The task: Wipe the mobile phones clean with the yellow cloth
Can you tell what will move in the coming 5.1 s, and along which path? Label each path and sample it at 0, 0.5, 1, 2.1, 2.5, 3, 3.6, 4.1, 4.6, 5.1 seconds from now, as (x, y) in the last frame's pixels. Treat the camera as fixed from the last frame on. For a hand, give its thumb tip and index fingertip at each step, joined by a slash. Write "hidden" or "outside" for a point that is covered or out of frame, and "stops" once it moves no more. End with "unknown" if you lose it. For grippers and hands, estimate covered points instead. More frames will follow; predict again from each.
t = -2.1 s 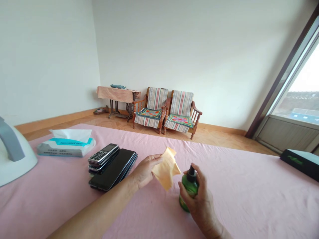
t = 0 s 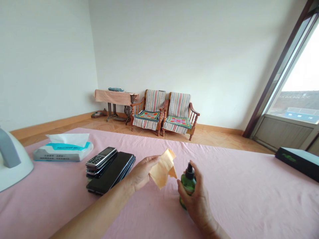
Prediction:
yellow cloth: (162, 169) (164, 172) (164, 172) (158, 167) (160, 167) (161, 167) (161, 173) (161, 173) (161, 173) (166, 184)
green spray bottle: (187, 186) (187, 187) (187, 186) (186, 188) (184, 187) (181, 189) (190, 187) (193, 156) (191, 158) (192, 161)
left hand: (163, 158)/(167, 160) (164, 160)/(168, 161) (164, 160)/(168, 162) (155, 153)/(161, 154) (158, 153)/(163, 154) (159, 153)/(164, 154) (159, 163)/(164, 164) (159, 164)/(164, 166) (160, 164)/(164, 166) (168, 174)/(171, 181)
right hand: (182, 181)/(191, 164) (181, 181)/(189, 166) (181, 180)/(190, 165) (180, 186)/(187, 170) (178, 187)/(183, 171) (177, 190)/(178, 174) (184, 182)/(194, 165) (187, 152)/(198, 140) (188, 156)/(196, 145) (174, 187)/(172, 170)

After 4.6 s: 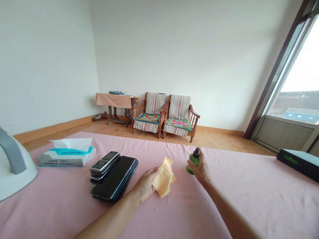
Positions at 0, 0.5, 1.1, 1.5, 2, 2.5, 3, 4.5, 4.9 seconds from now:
yellow cloth: (164, 177) (171, 189) (172, 220) (170, 222) (174, 228) (169, 221) (175, 228) (172, 228) (178, 229)
left hand: (163, 168)/(167, 170) (172, 179)/(175, 186) (173, 200)/(170, 196) (172, 200)/(165, 206) (175, 204)/(166, 209) (169, 196)/(168, 186) (175, 212)/(179, 209) (173, 205)/(169, 207) (176, 211)/(169, 209)
right hand: (190, 160)/(198, 149) (178, 192)/(176, 175) (177, 201)/(174, 213) (176, 207)/(171, 203) (177, 207)/(170, 208) (177, 204)/(168, 211) (181, 201)/(178, 207) (177, 207)/(169, 196) (175, 210)/(167, 215)

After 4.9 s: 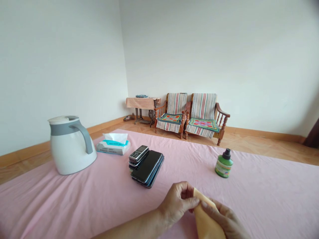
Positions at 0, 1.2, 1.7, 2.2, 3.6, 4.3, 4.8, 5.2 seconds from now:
yellow cloth: (207, 219) (210, 223) (209, 221) (211, 219) (209, 178) (204, 189) (207, 185) (208, 189)
black smartphone: (148, 165) (149, 164) hidden hidden (210, 217) (210, 217) (210, 217) (212, 223)
left hand: (205, 202)/(197, 200) (146, 174)/(139, 165) unknown
right hand: (204, 201)/(195, 204) (206, 197)/(202, 201) (206, 197)/(201, 197) (208, 195)/(204, 201) (217, 188)/(210, 186) (210, 192)/(207, 194) (211, 191)/(207, 194) (211, 193)/(208, 198)

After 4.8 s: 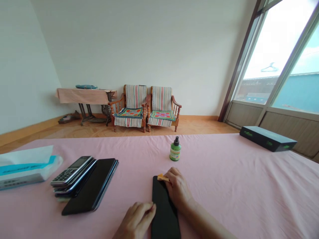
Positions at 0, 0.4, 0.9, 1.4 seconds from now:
yellow cloth: (162, 178) (163, 181) (157, 188) (156, 182)
black smartphone: (164, 210) (166, 214) (166, 218) (168, 220)
left hand: outside/(159, 208) outside/(161, 212) outside/(162, 214) outside/(161, 216)
right hand: (166, 182)/(162, 187) (166, 184)/(163, 191) (164, 187)/(158, 192) (163, 186)/(154, 191)

